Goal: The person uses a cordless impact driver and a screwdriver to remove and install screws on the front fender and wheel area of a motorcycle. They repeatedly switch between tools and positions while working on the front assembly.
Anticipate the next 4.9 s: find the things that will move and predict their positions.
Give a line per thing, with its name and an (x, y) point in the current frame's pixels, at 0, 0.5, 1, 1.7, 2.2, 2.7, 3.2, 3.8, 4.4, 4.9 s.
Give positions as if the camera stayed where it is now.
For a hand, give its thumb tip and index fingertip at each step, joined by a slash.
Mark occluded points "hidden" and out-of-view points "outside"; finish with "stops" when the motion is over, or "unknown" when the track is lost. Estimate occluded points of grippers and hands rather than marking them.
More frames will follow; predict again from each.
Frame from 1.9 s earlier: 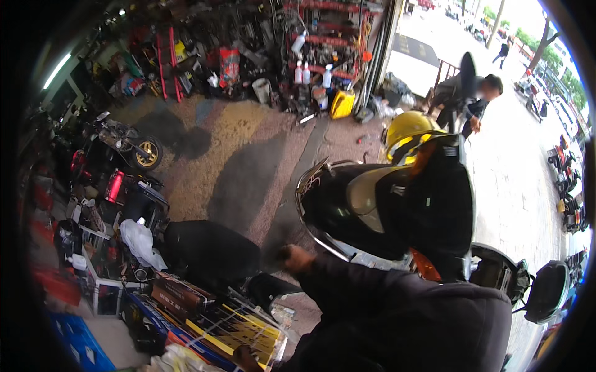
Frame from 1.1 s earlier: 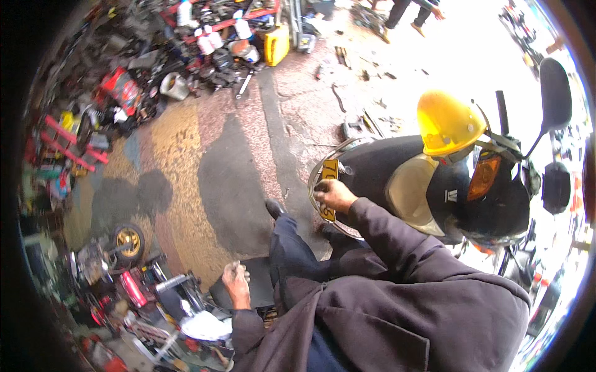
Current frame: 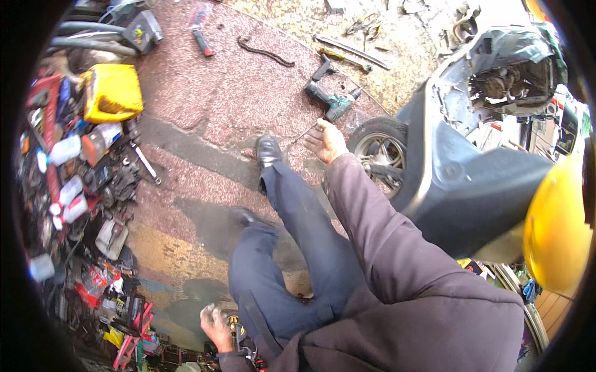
small teal and black cordless drill: (332, 100) (338, 104) (258, 163) hidden hidden (121, 342) (320, 128) outside (296, 2) hidden
left hand: (217, 312)/(213, 307) (183, 260)/(181, 258) (165, 171)/(181, 153) unknown
right hand: (319, 118)/(315, 126) (335, 98)/(330, 96) (250, 216)/(269, 176) unknown

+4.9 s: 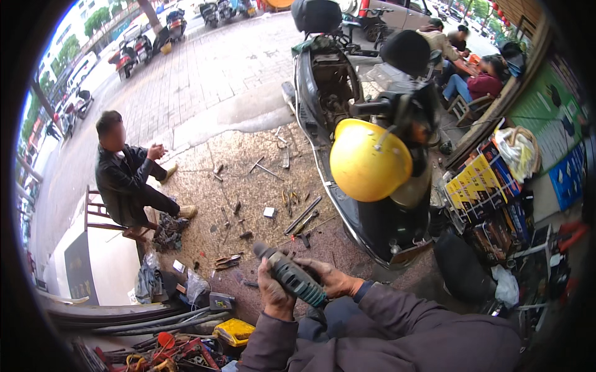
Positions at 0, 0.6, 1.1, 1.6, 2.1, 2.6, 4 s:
small teal and black cordless drill: (294, 279) (473, 295) (508, 256) (519, 212) (512, 165) (491, 124) (395, 70)
thin twist drill bit: hidden (434, 234) (499, 205) hidden hidden hidden (375, 72)
left hand: (263, 259)/(281, 251) (441, 241)/(419, 213) (501, 214)/(502, 207) (507, 174)/(508, 173) (488, 133)/(494, 138) (469, 98)/(474, 102) (373, 78)/(374, 78)
right hand: (306, 296)/(294, 260) (458, 314)/(462, 300) (495, 270)/(499, 263) (509, 224)/(511, 218) (505, 176)/(508, 168) (485, 135)/(484, 131) (398, 73)/(395, 74)

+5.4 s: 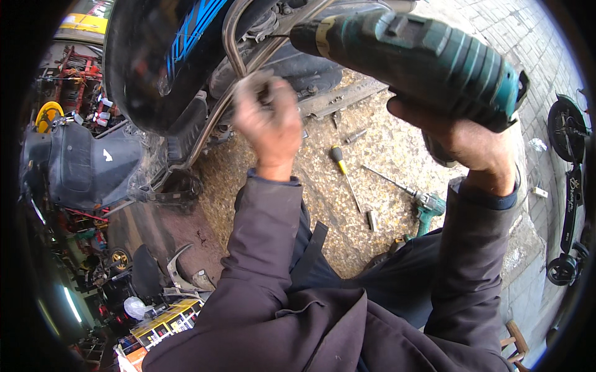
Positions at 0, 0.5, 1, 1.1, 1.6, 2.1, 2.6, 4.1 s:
small teal and black cordless drill: (419, 65) (405, 43) (398, 87) (395, 92) (374, 123) (379, 119) (361, 119) (418, 132)
thin twist drill bit: (277, 36) (255, 38) (258, 45) (261, 46) (264, 44) (265, 42) (258, 44) (338, 102)
black ribbed plastic air filter box: (309, 73) (315, 68) (341, 28) (346, 31) (341, 37) (342, 38) (344, 36) (340, 44)
left hand: (274, 79)/(257, 72) (290, 57)/(288, 57) (283, 51)/(265, 37) (282, 47)/(269, 39) (277, 50)/(253, 34) (281, 57)/(257, 38) (279, 59)/(263, 44) (276, 75)/(258, 51)
right hand: (398, 112)/(399, 78) (394, 93)/(382, 66) (365, 127)/(368, 105) (359, 133)/(363, 112) (366, 147)/(345, 130) (362, 146)/(342, 125) (339, 152)/(345, 123) (405, 153)/(402, 142)

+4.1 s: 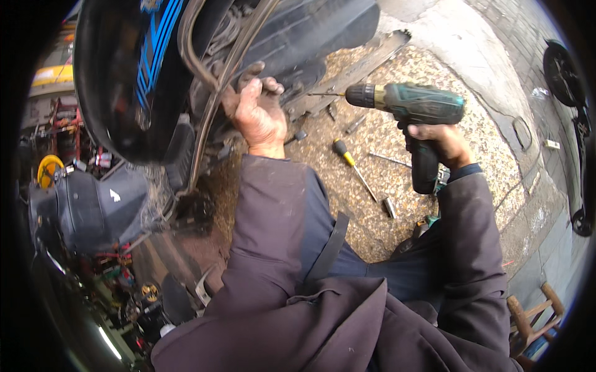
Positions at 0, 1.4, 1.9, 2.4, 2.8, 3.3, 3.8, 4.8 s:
small teal and black cordless drill: (417, 107) (349, 185) stops
thin twist drill bit: (324, 94) (305, 201) stops
black ribbed plastic air filter box: (312, 33) (213, 57) (212, 41) (209, 38) (202, 35) (199, 36) (222, 45) (250, 10)
left hand: (253, 80)/(230, 61) (192, 100)/(177, 88) (193, 97)/(175, 85) (189, 98)/(174, 84) (191, 96)/(167, 91) (197, 94)/(170, 99) (208, 100)/(186, 101) (195, 101)/(175, 104)
right hand: (408, 132)/(403, 121) (304, 75)/(303, 78) (296, 76)/(296, 75) (284, 78)/(285, 73) (278, 79)/(281, 70) (274, 76)/(278, 65) (291, 61)/(294, 50) (388, 95)/(380, 78)

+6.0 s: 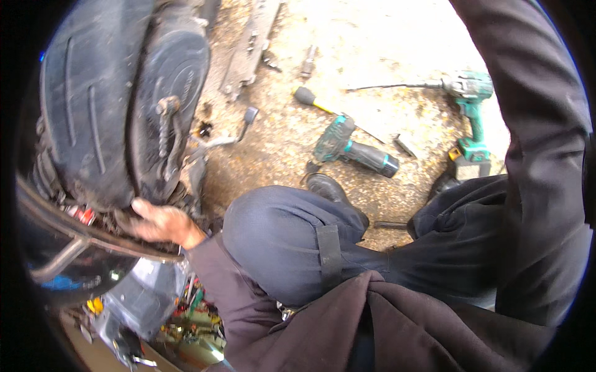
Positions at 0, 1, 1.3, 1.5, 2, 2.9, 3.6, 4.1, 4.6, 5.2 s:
large green impact driver with long socket extension: (469, 95) (471, 89) (473, 111) (451, 115) (383, 132) (281, 201) (252, 193) (261, 191) (264, 183) (261, 183)
black ribbed plastic air filter box: (91, 102) (91, 102) (91, 102) (91, 102) (91, 102) (91, 102) (91, 102) (97, 138) (97, 132) (98, 125)
small dark metal bolt: (272, 66) (273, 59) (266, 70) (235, 88) (144, 166) (126, 155) (131, 170) (138, 185) (134, 178) (134, 182)
left hand: (134, 200)/(117, 204) (273, 65)/(267, 59) (274, 75)/(271, 77) (204, 128)/(206, 130) (143, 171)/(147, 166) (131, 160)/(136, 151) (127, 154)/(137, 146) (124, 184)/(105, 191) (121, 182)/(100, 189) (122, 178)/(102, 186)
right hand: outside (469, 117)/(484, 96) (459, 141)/(463, 123) (435, 150)/(429, 133) (364, 191)/(360, 151) (309, 219)/(299, 195) (285, 209)/(266, 181) (270, 210)/(262, 183) (272, 205)/(262, 180) (268, 206)/(251, 178)

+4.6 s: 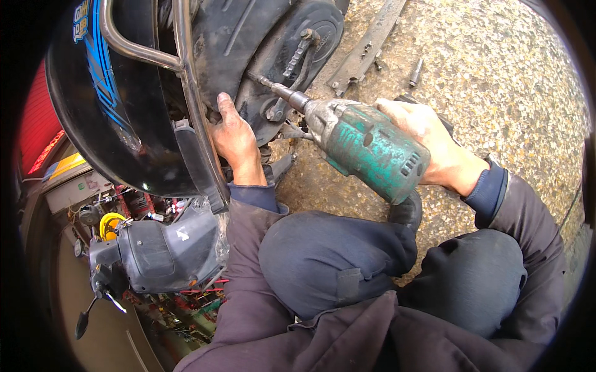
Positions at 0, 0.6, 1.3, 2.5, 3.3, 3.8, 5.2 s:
large green impact driver with long socket extension: (368, 147) (367, 145) (358, 153) (367, 158) (377, 161) (354, 156) (359, 142)
black ribbed plastic air filter box: (228, 42) (232, 38) (221, 42) (220, 23) (218, 50) (220, 55) (236, 32)
small dark metal bolt: (251, 75) (252, 75) (279, 76) (301, 67) (265, 68) (257, 78) (261, 72)
left hand: (224, 95)/(196, 97) (227, 93)/(199, 96) (237, 87)/(199, 92) (232, 87)/(195, 93) (212, 88)/(198, 97) (215, 73)/(195, 77) (238, 85)/(200, 90)
right hand: (377, 155)/(376, 121) (374, 152)/(369, 110) (375, 152)/(364, 99) (387, 138)/(380, 109) (386, 141)/(377, 102) (366, 151)/(362, 113) (352, 161)/(350, 131)

